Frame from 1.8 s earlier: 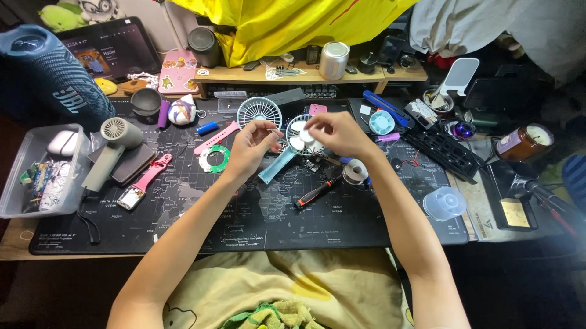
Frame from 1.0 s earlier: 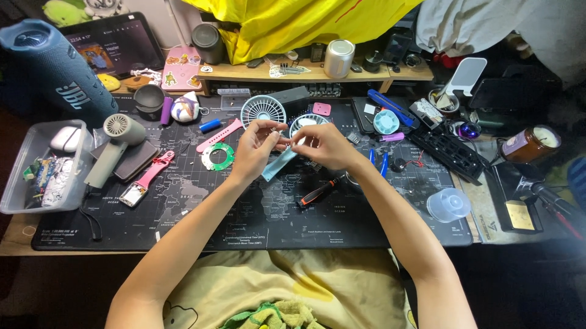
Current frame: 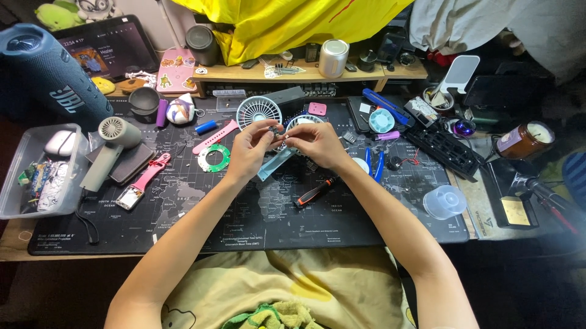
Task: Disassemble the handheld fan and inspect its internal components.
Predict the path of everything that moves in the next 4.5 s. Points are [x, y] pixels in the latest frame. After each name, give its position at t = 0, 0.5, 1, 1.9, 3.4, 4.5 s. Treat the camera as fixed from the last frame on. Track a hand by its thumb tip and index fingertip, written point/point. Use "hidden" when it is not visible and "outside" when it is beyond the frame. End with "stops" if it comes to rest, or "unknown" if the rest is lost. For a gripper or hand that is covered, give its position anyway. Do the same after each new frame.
left hand: [271, 133]/[277, 120] [271, 132]/[278, 121] [278, 138]/[283, 124] [280, 140]/[285, 125] [276, 134]/[279, 120] [279, 139]/[283, 129]

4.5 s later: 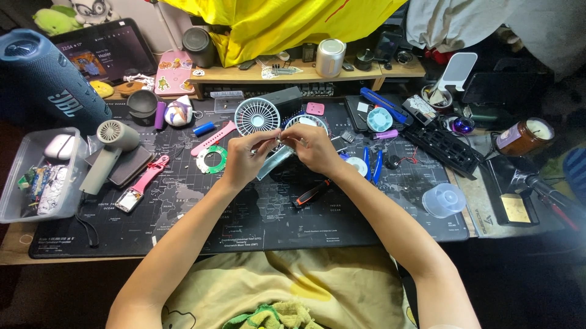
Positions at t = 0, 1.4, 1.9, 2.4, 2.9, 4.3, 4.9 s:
right hand: [283, 139]/[276, 137] [278, 146]/[278, 130] [277, 143]/[281, 138] [278, 142]/[281, 139] [281, 143]/[282, 131] [283, 144]/[274, 129] [283, 140]/[279, 123]

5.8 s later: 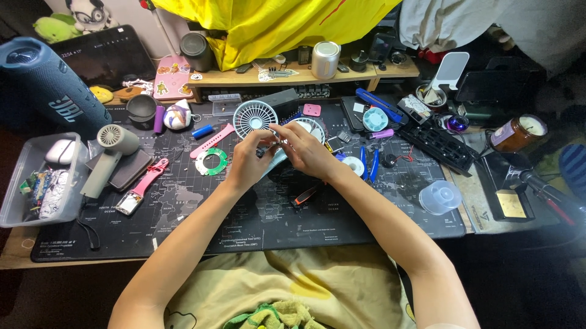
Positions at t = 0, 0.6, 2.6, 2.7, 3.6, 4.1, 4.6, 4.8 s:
small circuit board with wires: [277, 137] [276, 140] [279, 143] [280, 144] [283, 153] [281, 150] stops
left hand: [278, 147]/[277, 137] [280, 147]/[277, 137] [273, 149]/[286, 136] [274, 150]/[284, 140] [278, 155]/[277, 157] [278, 149]/[280, 149] [270, 145]/[276, 144] [270, 145]/[279, 143]

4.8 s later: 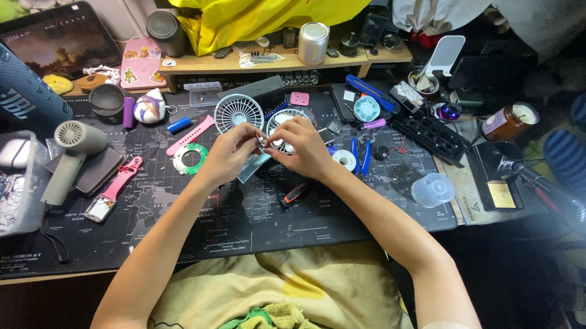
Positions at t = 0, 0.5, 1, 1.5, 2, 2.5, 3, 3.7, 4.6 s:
left hand: [255, 141]/[264, 137] [271, 150]/[269, 133] [271, 147]/[269, 138] [268, 149]/[269, 142] [265, 153]/[266, 144] [259, 153]/[261, 146] [255, 147]/[257, 135] [263, 159]/[261, 143] [262, 151]/[268, 139]

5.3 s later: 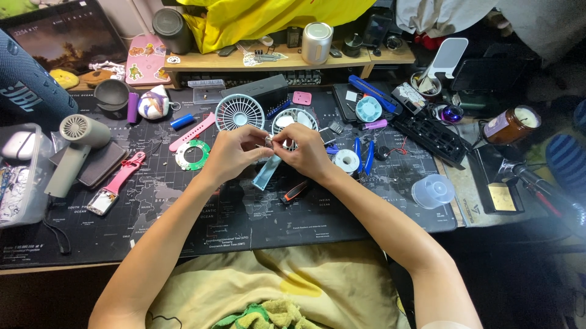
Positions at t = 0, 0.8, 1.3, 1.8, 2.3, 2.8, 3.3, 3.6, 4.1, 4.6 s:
small circuit board with wires: [269, 142] [268, 140] [267, 140] [267, 136] [272, 138] [270, 139] [269, 137] [273, 153] [277, 158] [278, 158]
left hand: [274, 152]/[268, 136] [273, 150]/[266, 137] [272, 150]/[265, 138] [271, 145]/[268, 135] [268, 140]/[268, 131] [266, 141]/[268, 135] [270, 141]/[269, 130] [281, 161]/[285, 145] [277, 171]/[280, 161] [283, 168]/[286, 154]
right hand: [271, 142]/[273, 139] [272, 142]/[270, 138] [271, 141]/[271, 137] [272, 139]/[271, 136] [273, 138]/[272, 134] [270, 139]/[270, 136] [277, 133]/[273, 128] [284, 141]/[277, 139] [289, 139]/[282, 139] [289, 140]/[281, 139]

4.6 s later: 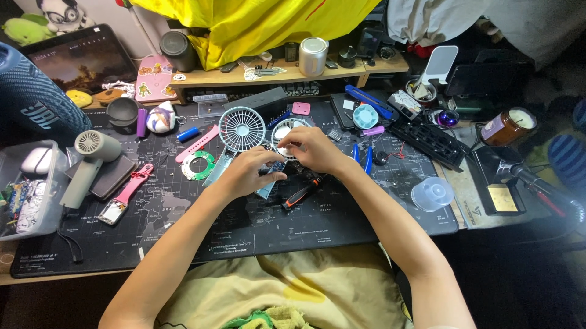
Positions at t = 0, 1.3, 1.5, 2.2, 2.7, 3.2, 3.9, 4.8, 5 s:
small circuit board with wires: [277, 165] [283, 159] [283, 159] [283, 159] [280, 160] [275, 153] [281, 154] stops
left hand: [282, 176]/[284, 161] [278, 166]/[283, 156] [279, 166]/[284, 156] [277, 167]/[283, 157] [277, 164]/[280, 154] [270, 154]/[273, 148] [274, 153]/[280, 146] [277, 153]/[282, 146] [278, 156]/[284, 148]
right hand: [287, 148]/[279, 147] [287, 149]/[279, 147] [287, 150]/[279, 148] [288, 148]/[280, 148] [286, 149]/[279, 148] [282, 159]/[280, 156] [288, 156]/[287, 154] [288, 150]/[287, 149] [290, 147]/[287, 146]

